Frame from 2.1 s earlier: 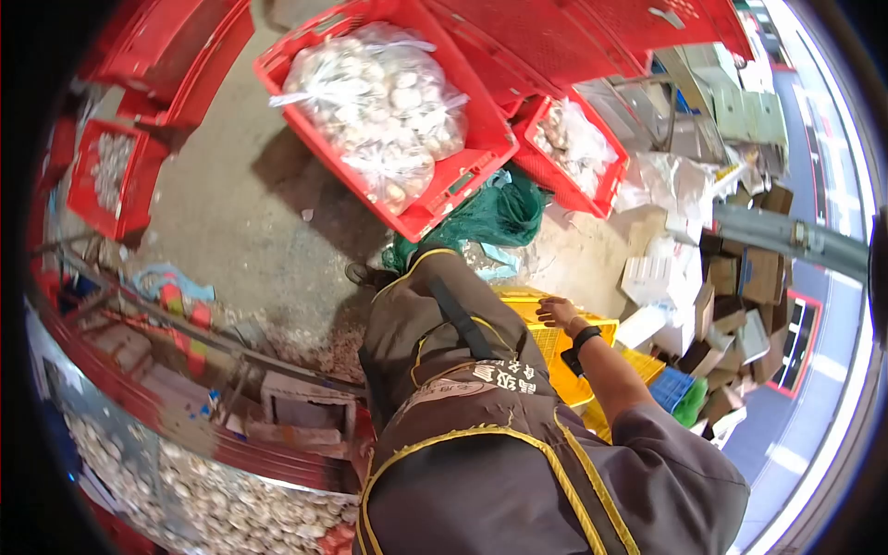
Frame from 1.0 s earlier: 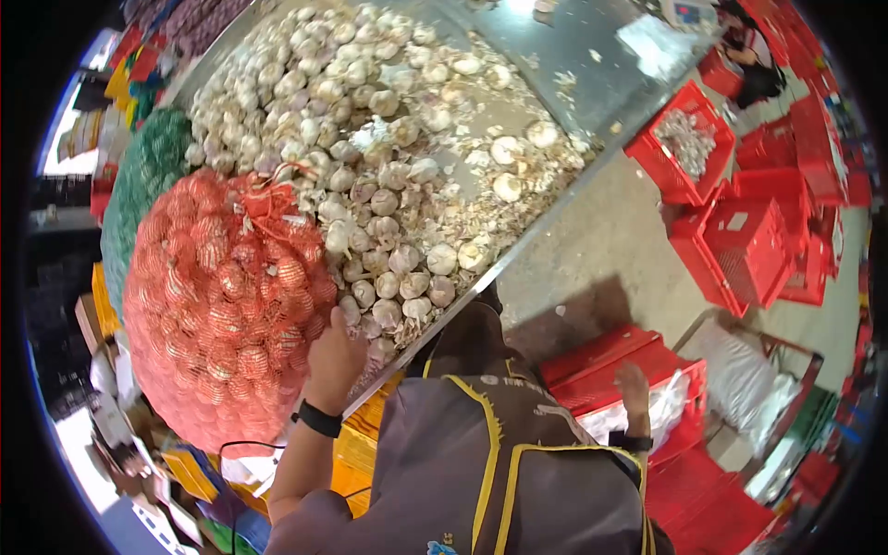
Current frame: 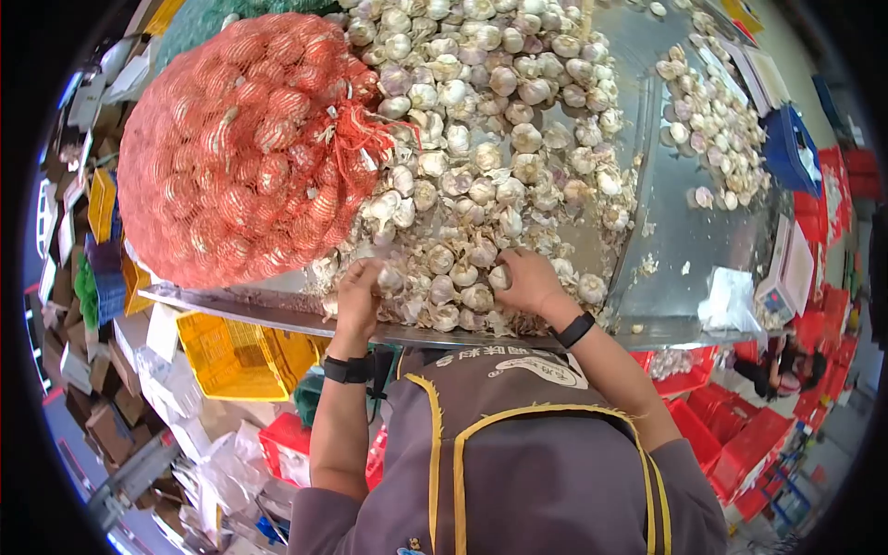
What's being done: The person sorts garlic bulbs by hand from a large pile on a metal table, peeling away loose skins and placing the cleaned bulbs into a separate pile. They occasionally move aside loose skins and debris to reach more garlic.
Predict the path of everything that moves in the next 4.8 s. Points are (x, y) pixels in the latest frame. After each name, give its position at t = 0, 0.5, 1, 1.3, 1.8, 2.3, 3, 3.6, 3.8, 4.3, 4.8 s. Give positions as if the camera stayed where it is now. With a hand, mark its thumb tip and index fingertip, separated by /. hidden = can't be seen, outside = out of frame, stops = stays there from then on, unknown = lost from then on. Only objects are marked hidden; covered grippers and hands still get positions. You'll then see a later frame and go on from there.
handful of garlic bulbs: (499, 277) (520, 284) (690, 201) hidden hidden hidden hidden hidden hidden hidden hidden
garlic bulb: (388, 279) (445, 275) hidden hidden hidden hidden hidden hidden hidden hidden hidden
garlic bulb: hidden hidden (443, 255) (297, 313) hidden hidden hidden hidden hidden hidden hidden
handful of garlic bulbs: hidden hidden hidden hidden (476, 216) (400, 194) (446, 249) (447, 250) (465, 257) hidden hidden
left hand: (381, 269)/(382, 264) (440, 272)/(434, 253) (450, 260)/(438, 236) (306, 308)/(290, 301) (382, 226)/(362, 210) (355, 270)/(342, 239) (410, 276)/(385, 253) (440, 284)/(419, 244) (448, 290)/(429, 252) (391, 246)/(378, 234) (419, 259)/(419, 222)
right hand: (507, 287)/(500, 257) (512, 271)/(474, 259) (706, 200)/(668, 174) (510, 181)/(505, 161) (476, 228)/(473, 209) (395, 197)/(405, 171) (447, 240)/(424, 237) (457, 229)/(427, 231) (482, 215)/(454, 227) (641, 159)/(613, 147) (499, 225)/(482, 215)

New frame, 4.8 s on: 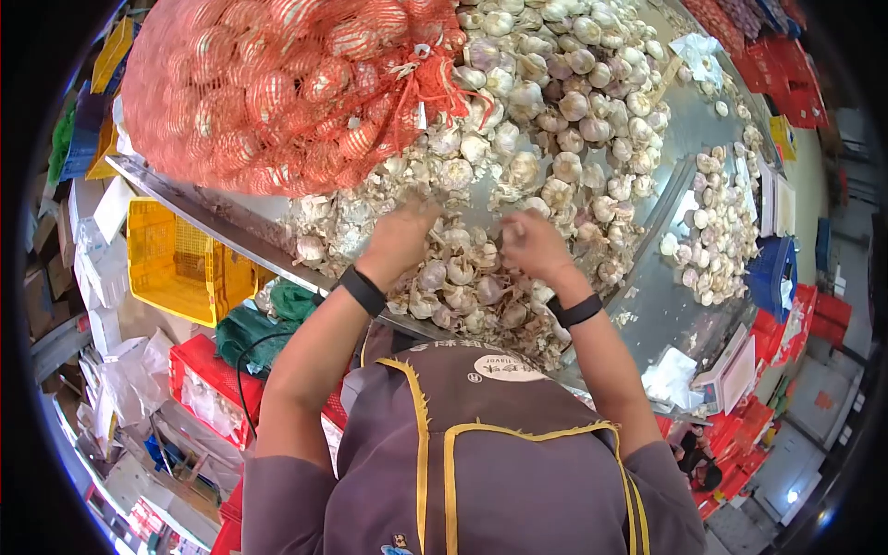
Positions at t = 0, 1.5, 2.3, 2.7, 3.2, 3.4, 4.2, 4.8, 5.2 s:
handful of garlic bulbs: hidden hidden (399, 267) (404, 256) (398, 306) (411, 312) (657, 298) hidden hidden
left hand: (421, 237)/(438, 201) (435, 288)/(429, 270) (406, 273)/(401, 256) (409, 274)/(408, 244) (405, 317)/(409, 266) (422, 325)/(419, 274) (548, 326)/(557, 299) (429, 304)/(430, 276) (445, 277)/(441, 265)
right hand: (516, 238)/(503, 221) (698, 268)/(679, 235) (508, 288)/(506, 268) (473, 306)/(461, 284) (475, 316)/(459, 295) (481, 304)/(464, 275) (679, 296)/(657, 272) (518, 306)/(517, 280) (542, 320)/(539, 295)

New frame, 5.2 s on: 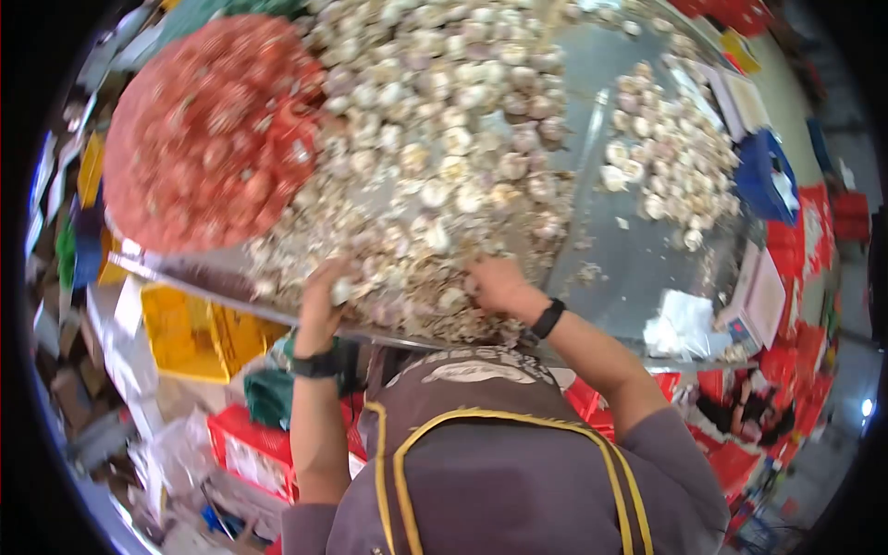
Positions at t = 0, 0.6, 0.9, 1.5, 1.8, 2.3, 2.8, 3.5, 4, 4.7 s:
handful of garlic bulbs: (341, 290) (340, 237) (335, 293) (521, 247) hidden hidden hidden hidden hidden hidden
handful of garlic bulbs: hidden hidden hidden hidden hidden (431, 213) (510, 299) (509, 291) (560, 274) hidden
left hand: (346, 272)/(347, 264) (347, 240)/(341, 233) (329, 268)/(343, 260) (432, 287)/(421, 257) (381, 283)/(377, 260) (386, 312)/(372, 298) (378, 308)/(372, 295) (416, 314)/(409, 273) (485, 319)/(485, 290) (389, 297)/(382, 278)
right hand: (482, 296)/(473, 272) (443, 251)/(428, 231) (433, 243)/(424, 217) (550, 214)/(507, 216) (622, 176)/(591, 161) (434, 220)/(425, 208) (512, 310)/(504, 286) (523, 262)/(481, 270) (595, 245)/(557, 251) (455, 327)/(447, 307)

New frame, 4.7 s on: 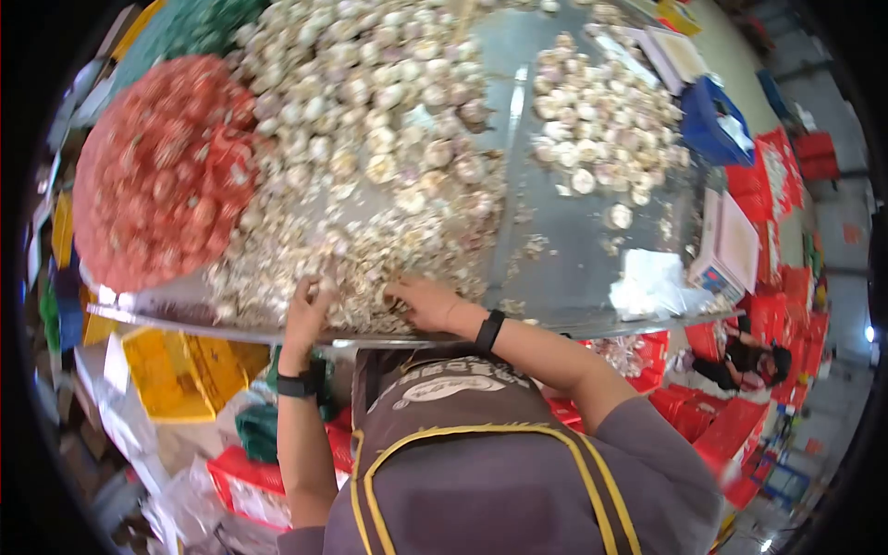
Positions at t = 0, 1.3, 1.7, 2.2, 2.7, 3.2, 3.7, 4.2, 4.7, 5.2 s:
handful of garlic bulbs: hidden (323, 240) (344, 247) (558, 100) hidden hidden hidden hidden hidden hidden
handful of garlic bulbs: hidden hidden hidden hidden hidden hidden hidden (385, 175) (384, 179) (375, 222)
left hand: (332, 297)/(324, 281) (317, 247)/(325, 209) (347, 247)/(345, 204) (304, 179)/(290, 153) (254, 63)/(250, 65) (281, 97)/(277, 76) (291, 200)/(300, 173) (150, 339)/(132, 332) (268, 279)/(262, 258) (222, 271)/(242, 253)
right hand: (403, 319)/(391, 300) (386, 204)/(376, 194) (382, 207)/(346, 238) (560, 103)/(524, 81) (372, 4)/outside (339, 44)/(353, 24) (359, 182)/(332, 138) (383, 185)/(373, 168) (405, 170)/(379, 158) (356, 201)/(355, 205)

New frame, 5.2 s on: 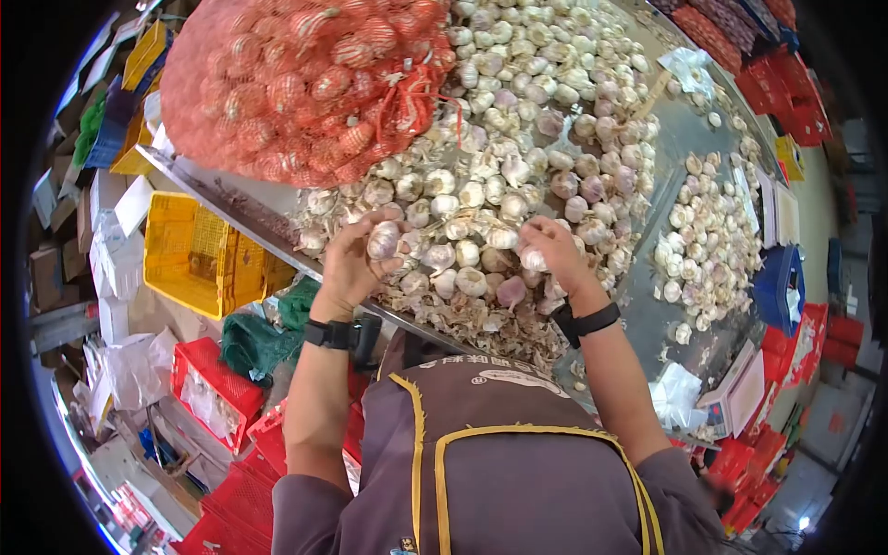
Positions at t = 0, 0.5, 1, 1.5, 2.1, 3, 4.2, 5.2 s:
handful of garlic bulbs: (533, 255) (496, 233) (526, 293) (679, 254) hidden hidden hidden hidden
handful of garlic bulbs: hidden hidden hidden hidden (546, 277) (551, 248) hidden hidden
garlic bulb: hidden hidden hidden hidden (476, 282) (471, 262) hidden hidden
handful of garlic bulbs: hidden hidden hidden hidden hidden hidden (515, 198) (540, 259)
left hand: (367, 223)/(395, 213) (383, 255)/(396, 247) (520, 309)/(520, 267) (459, 267)/(450, 245) (482, 288)/(466, 276) (485, 267)/(491, 252) (462, 234)/(459, 222) (519, 261)/(503, 240)
right hand: (527, 228)/(520, 228) (489, 245)/(504, 225) (545, 255)/(504, 262) (701, 287)/(687, 255) (538, 266)/(532, 255) (565, 217)/(528, 220) (511, 199)/(512, 185) (544, 253)/(524, 242)

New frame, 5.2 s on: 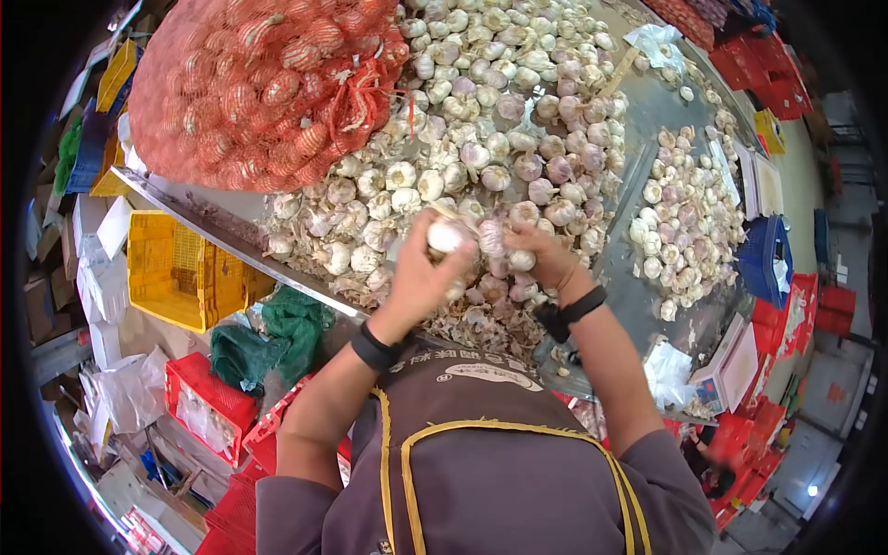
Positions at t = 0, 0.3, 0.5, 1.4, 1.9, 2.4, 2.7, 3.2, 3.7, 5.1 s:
handful of garlic bulbs: (505, 244) (550, 277) (672, 250) hidden hidden hidden hidden hidden hidden hidden
handful of garlic bulbs: hidden hidden hidden (533, 202) (502, 207) (582, 240) (673, 230) hidden hidden hidden
handful of garlic bulbs: hidden hidden hidden hidden hidden hidden hidden (509, 239) (543, 248) (585, 291)
left hand: (475, 247)/(458, 226) (538, 294)/(546, 255) (465, 269)/(463, 241) (446, 217)/(430, 204) (425, 182)/(451, 188) (495, 241)/(494, 217) (468, 256)/(460, 224) (460, 198)/(464, 198) (470, 221)/(472, 196) (598, 318)/(618, 288)
right hand: (507, 238)/(487, 228) (567, 259)/(538, 243) (678, 255)/(659, 219) (525, 178)/(514, 175) (507, 176)/(485, 186) (621, 234)/(589, 210) (683, 241)/(661, 210) (511, 249)/(510, 234) (529, 234)/(523, 236) (592, 263)/(559, 257)

